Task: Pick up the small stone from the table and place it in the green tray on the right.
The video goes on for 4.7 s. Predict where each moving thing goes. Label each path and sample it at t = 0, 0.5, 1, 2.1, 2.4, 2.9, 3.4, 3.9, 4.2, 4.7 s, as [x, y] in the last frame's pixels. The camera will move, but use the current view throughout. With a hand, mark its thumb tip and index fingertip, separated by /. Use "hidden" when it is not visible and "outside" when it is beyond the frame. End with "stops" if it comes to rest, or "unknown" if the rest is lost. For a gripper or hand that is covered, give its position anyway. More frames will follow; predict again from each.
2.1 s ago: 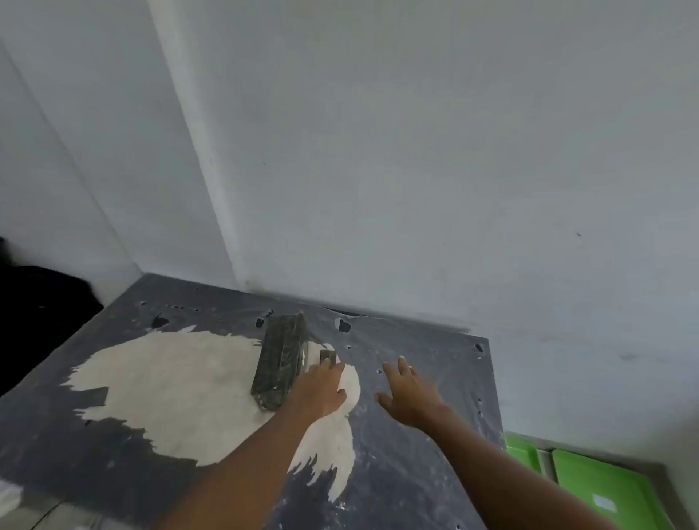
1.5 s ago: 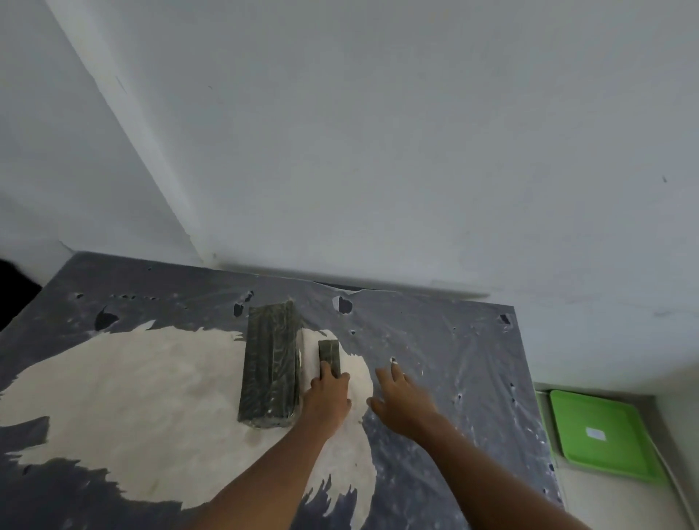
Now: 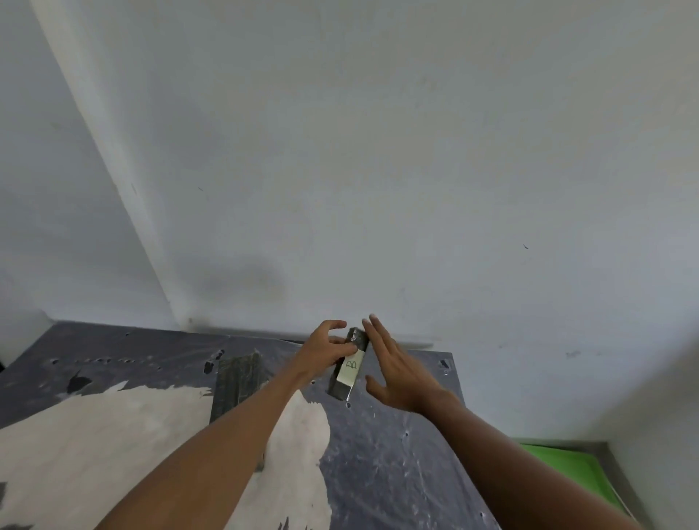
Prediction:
small dark stone labeled B: [348, 364] [363, 356] [384, 374] [548, 497] [679, 521] outside [673, 466] [595, 486] [575, 499] [559, 479]
left hand: [356, 347]/[346, 325] [353, 359]/[349, 347] [372, 372]/[369, 361] [516, 480]/[512, 468] [639, 507]/[634, 494] [686, 511]/[675, 500] [629, 472]/[621, 465] [570, 494]/[564, 486] [548, 503]/[544, 496] [538, 489]/[535, 482]
right hand: [364, 376]/[368, 319] [379, 364]/[385, 346] [389, 385]/[386, 363] [558, 517]/[543, 478] outside/[663, 495] outside [685, 477]/[663, 454] [603, 495]/[592, 477] [580, 504]/[573, 490] [565, 484]/[558, 474]

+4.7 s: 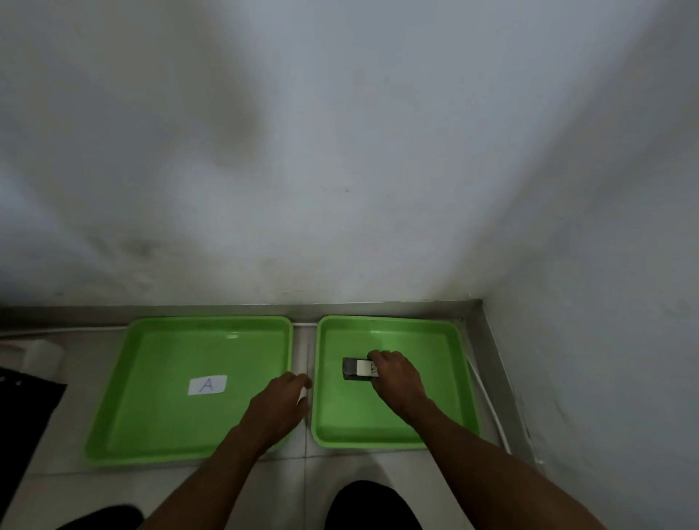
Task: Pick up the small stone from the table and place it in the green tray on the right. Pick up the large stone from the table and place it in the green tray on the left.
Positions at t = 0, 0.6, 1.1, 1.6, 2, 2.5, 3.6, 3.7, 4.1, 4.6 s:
small dark stone labeled B: [365, 369] [361, 350] [374, 347] stops
left hand: [306, 395]/[310, 380] [294, 392]/[303, 370] [280, 387]/[297, 358] outside unknown
right hand: [376, 377]/[370, 359] [374, 353]/[369, 333] [330, 380]/[332, 343] [284, 402]/[312, 250] unknown

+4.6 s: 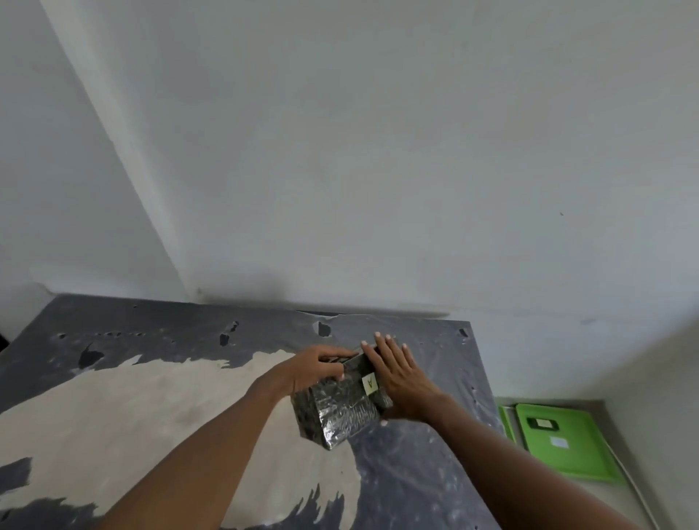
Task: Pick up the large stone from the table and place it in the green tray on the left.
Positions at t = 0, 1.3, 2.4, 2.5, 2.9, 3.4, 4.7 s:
large dark stone block labeled A: [341, 399] [374, 404] [363, 417] [363, 416] [374, 419] [415, 438] [649, 482]
left hand: [344, 376]/[362, 357] [373, 399]/[344, 372] [350, 453]/[361, 379] [350, 453]/[347, 376] [366, 454]/[354, 382] [415, 479]/[397, 406] outside/[631, 450]
right hand: [374, 419]/[368, 341] [392, 417]/[397, 406] [386, 454]/[380, 375] [383, 450]/[376, 376] [394, 449]/[388, 382] [446, 478]/[436, 401] outside

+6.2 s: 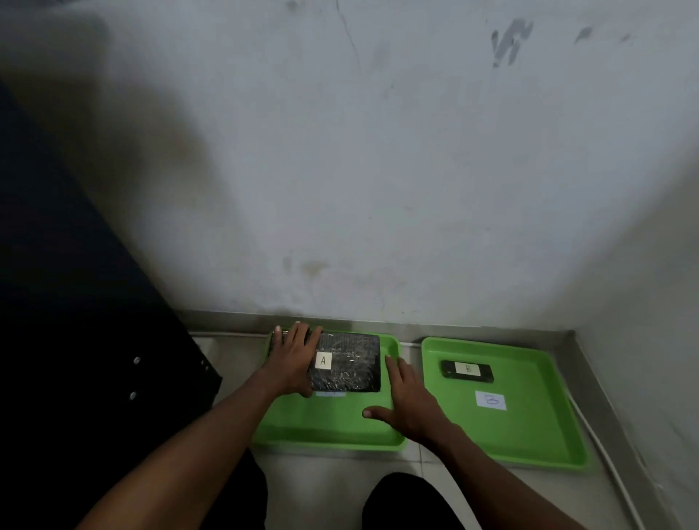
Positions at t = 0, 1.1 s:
large dark stone block labeled A: [336, 362] [325, 348]
left hand: [312, 394]/[317, 325] [308, 370]/[312, 326]
right hand: [361, 410]/[390, 353] [355, 403]/[374, 363]

